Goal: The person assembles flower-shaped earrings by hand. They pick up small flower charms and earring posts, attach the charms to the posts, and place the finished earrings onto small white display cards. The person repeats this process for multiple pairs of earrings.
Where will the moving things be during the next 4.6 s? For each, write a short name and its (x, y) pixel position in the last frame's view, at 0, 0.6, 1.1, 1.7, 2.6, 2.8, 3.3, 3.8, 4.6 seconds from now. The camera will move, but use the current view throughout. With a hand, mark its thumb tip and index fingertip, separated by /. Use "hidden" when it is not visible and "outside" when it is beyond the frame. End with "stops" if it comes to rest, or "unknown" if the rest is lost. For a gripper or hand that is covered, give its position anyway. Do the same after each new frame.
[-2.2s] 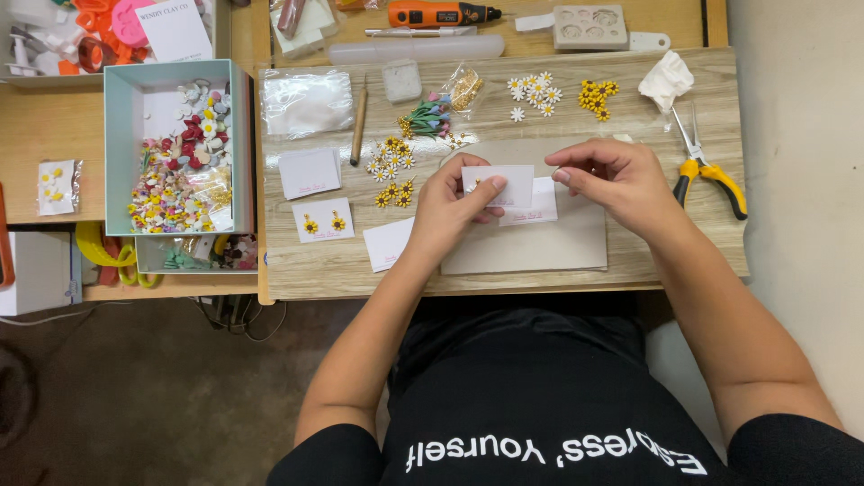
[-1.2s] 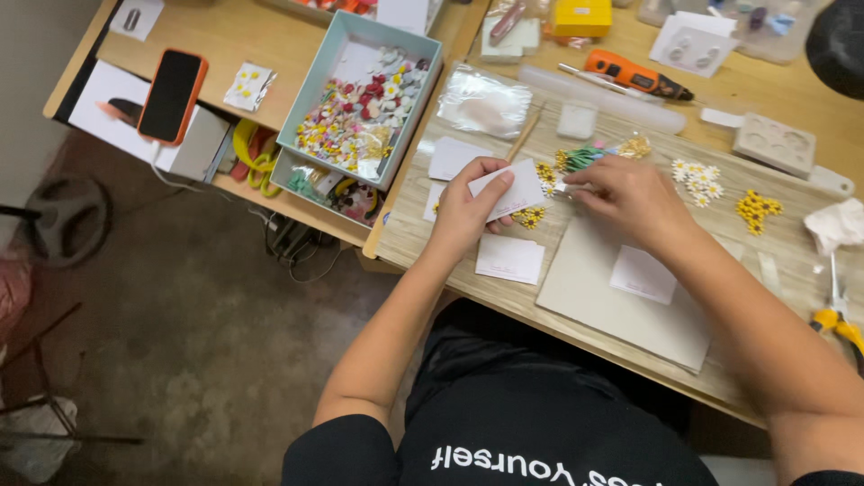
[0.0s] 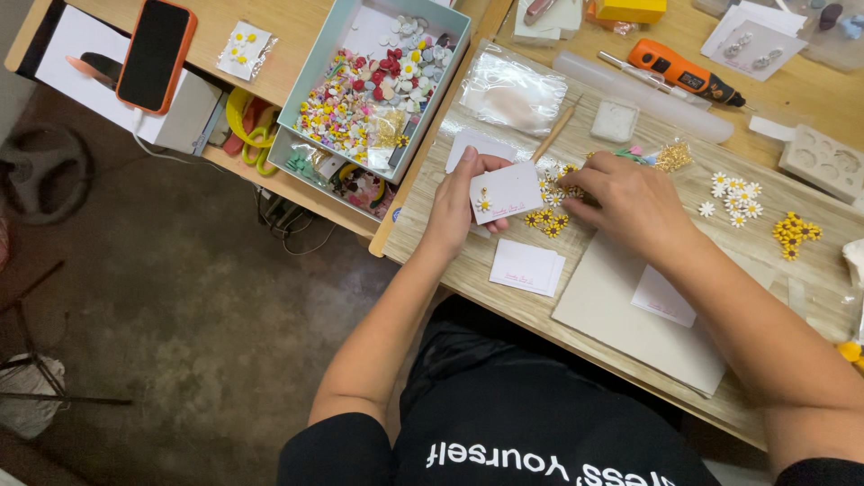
white display card with daisy earring: (506, 192) (515, 198) (623, 238) (686, 280) (698, 305) (698, 306) (696, 297) (691, 280) (699, 276)
white daisy earring: hidden (578, 185) (679, 214) (717, 269) (695, 289) (693, 289) (703, 278) (724, 266) (707, 284)
left hand: (470, 150)/(513, 170) (485, 154)/(522, 174) (636, 230)/(630, 208) (707, 273)/(703, 261) (723, 304)/(741, 249) (715, 303)/(743, 243) (704, 295)/(732, 242) (679, 274)/(710, 238) (692, 274)/(711, 248)
right hand: (566, 204)/(571, 189) (583, 195)/(590, 179) (685, 227)/(686, 203) (720, 282)/(741, 246) (705, 281)/(698, 271) (703, 286)/(696, 280) (718, 279)/(709, 269) (731, 269)/(736, 258) (734, 285)/(731, 278)

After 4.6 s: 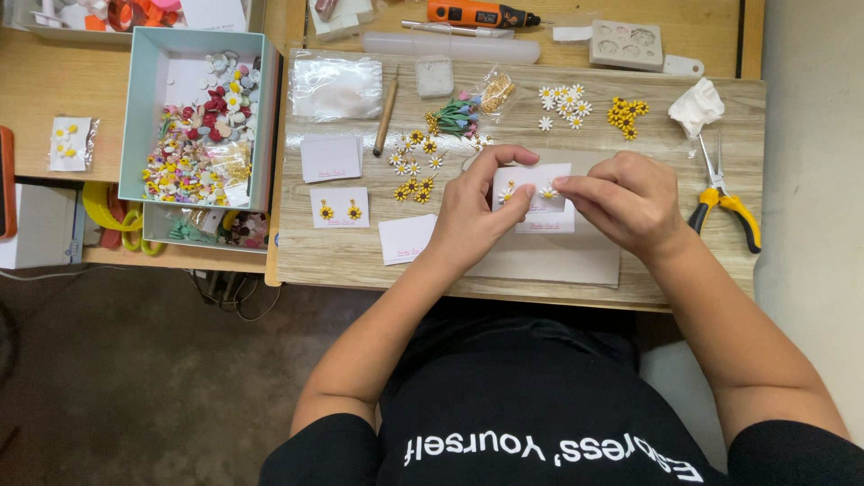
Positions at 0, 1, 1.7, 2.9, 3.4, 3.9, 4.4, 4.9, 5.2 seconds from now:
white display card with daisy earring: (531, 188) (534, 183) (530, 182) (458, 186) (396, 172) (399, 171) (399, 177) (440, 184) (492, 203)
white daisy earring: (547, 192) (549, 189) (548, 189) (474, 193) (415, 176) (417, 177) (418, 184) (458, 191) (511, 214)
left hand: (525, 189)/(528, 159) (525, 181)/(529, 158) (532, 183)/(527, 155) (471, 180)/(464, 167) (408, 164)/(400, 155) (413, 165)/(406, 156) (414, 171)/(406, 162) (461, 180)/(452, 170) (514, 202)/(507, 191)
right hand: (568, 184)/(561, 179) (547, 191)/(564, 177) (571, 168)/(564, 169) (486, 174)/(482, 176) (440, 74)/(444, 71) (433, 82)/(439, 81) (422, 82)/(434, 76) (476, 130)/(478, 132) (534, 169)/(533, 168)

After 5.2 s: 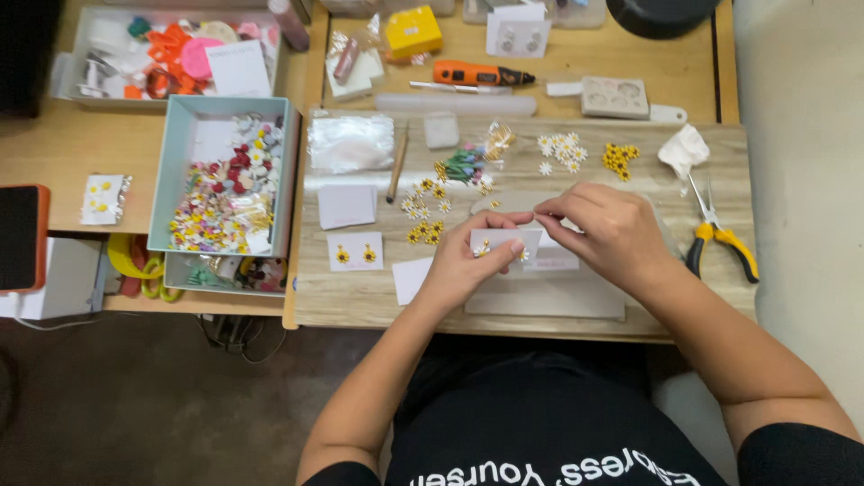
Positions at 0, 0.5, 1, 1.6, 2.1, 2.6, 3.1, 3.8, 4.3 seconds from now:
white display card with daisy earring: (505, 246) (561, 263) (558, 271) (556, 278) (558, 277) (556, 278) (554, 278) (538, 235) (545, 228)
white daisy earring: (522, 255) (579, 276) (578, 277) hidden hidden hidden (574, 290) (549, 241) (560, 232)
left hand: (526, 244)/(517, 234) (579, 264)/(575, 253) (580, 275)/(575, 265) (580, 286)/(575, 275) (580, 285)/(574, 276) (578, 284)/(572, 277) (573, 284)/(564, 273) (538, 230)/(536, 213) (523, 212)/(541, 205)
right hand: (542, 214)/(541, 213) (599, 230)/(601, 235) (600, 242)/(600, 245) (589, 264)/(585, 263) (586, 267)/(582, 264) (583, 270)/(579, 269) (578, 273)/(573, 275) (571, 227)/(564, 223) (555, 242)/(557, 185)

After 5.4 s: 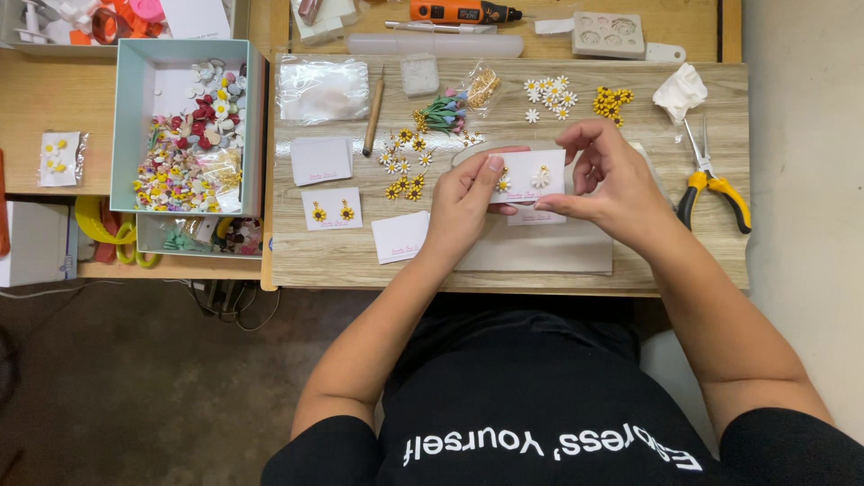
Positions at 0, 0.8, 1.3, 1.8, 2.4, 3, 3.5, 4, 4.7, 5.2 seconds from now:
white display card with daisy earring: (528, 175) (520, 172) (524, 174) (531, 176) (521, 168) (521, 168) (525, 172) (534, 170) (528, 163) (369, 171)
white daisy earring: (540, 180) (540, 177) (542, 178) (541, 178) (538, 175) (536, 171) (539, 177) (547, 176) (540, 168) (381, 176)
left hand: (500, 155)/(517, 147) (494, 158)/(512, 145) (496, 157)/(516, 148) (503, 165)/(519, 154) (493, 159)/(512, 144) (490, 157)/(508, 143) (496, 154)/(514, 143) (519, 178)/(520, 151) (490, 158)/(495, 146) (329, 173)/(330, 165)
right hand: (539, 204)/(563, 139) (544, 173)/(548, 186) (541, 204)/(550, 177) (542, 170)/(539, 172) (550, 169)/(546, 176) (555, 166)/(559, 171) (543, 192)/(546, 164) (566, 162)/(565, 154) (560, 165)/(562, 134) (399, 156)/(395, 160)

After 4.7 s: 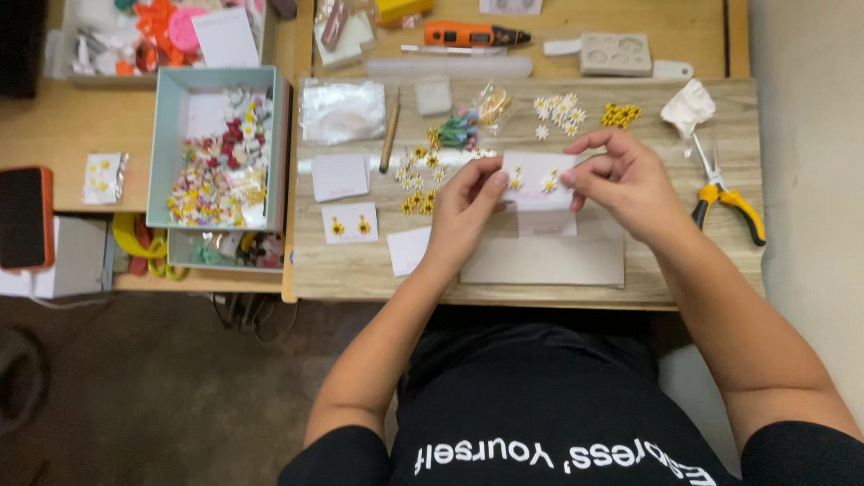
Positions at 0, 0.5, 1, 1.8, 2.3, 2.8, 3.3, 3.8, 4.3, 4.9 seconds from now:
white display card with daisy earring: (537, 178) (389, 186) (350, 232) (341, 231) stops
white daisy earring: (549, 184) (395, 193) (355, 242) stops
left hand: (501, 174)/(505, 163) (348, 190)/(349, 182) (313, 240)/(315, 234) (311, 229)/(311, 224) (374, 209)/(377, 205) (526, 225)/(521, 193) (530, 240)/(528, 200) (529, 238)/(531, 197) (531, 238)/(534, 195) (541, 216)/(535, 212)
right hand: (569, 180)/(570, 150) (414, 173)/(410, 177) (368, 225)/(385, 224) (401, 250)/(405, 224) (451, 248)/(452, 202) (561, 235)/(563, 191) (568, 237)/(572, 199) (569, 234)/(572, 195) (568, 223)/(569, 186) (566, 212)/(574, 205)

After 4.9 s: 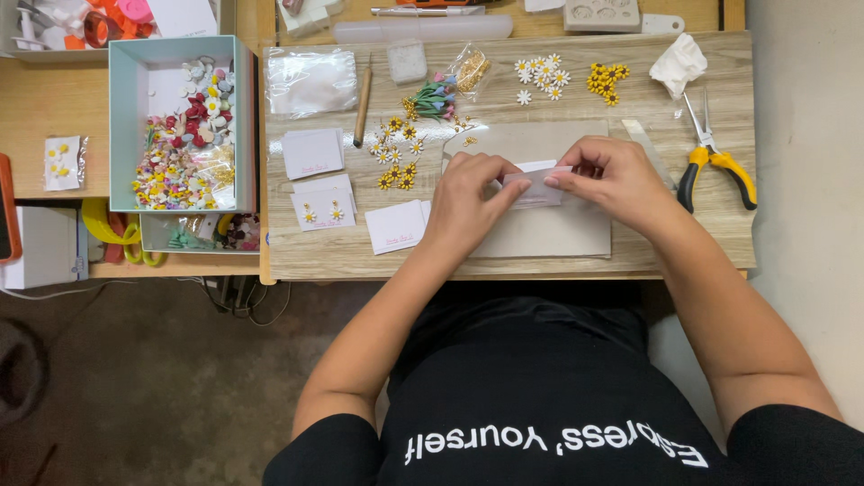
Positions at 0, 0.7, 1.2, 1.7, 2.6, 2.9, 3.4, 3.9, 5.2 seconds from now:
white display card with pink lettering: (536, 182) (540, 178) (534, 164) (534, 155) (374, 140) (352, 138) (353, 134) (355, 136) (365, 137)
left hand: (524, 185)/(518, 180) (517, 175)/(513, 182) (499, 160)/(508, 165) (503, 162)/(513, 168) (366, 156)/(374, 153) (347, 154)/(356, 150) (348, 151)/(355, 149) (348, 150)/(359, 148) (360, 152)/(369, 149)
right hand: (551, 180)/(559, 173) (575, 138)/(570, 172) (567, 142)/(560, 170) (565, 142)/(561, 182) (432, 91)/(433, 82) (421, 100)/(422, 94) (420, 105)/(425, 100) stops

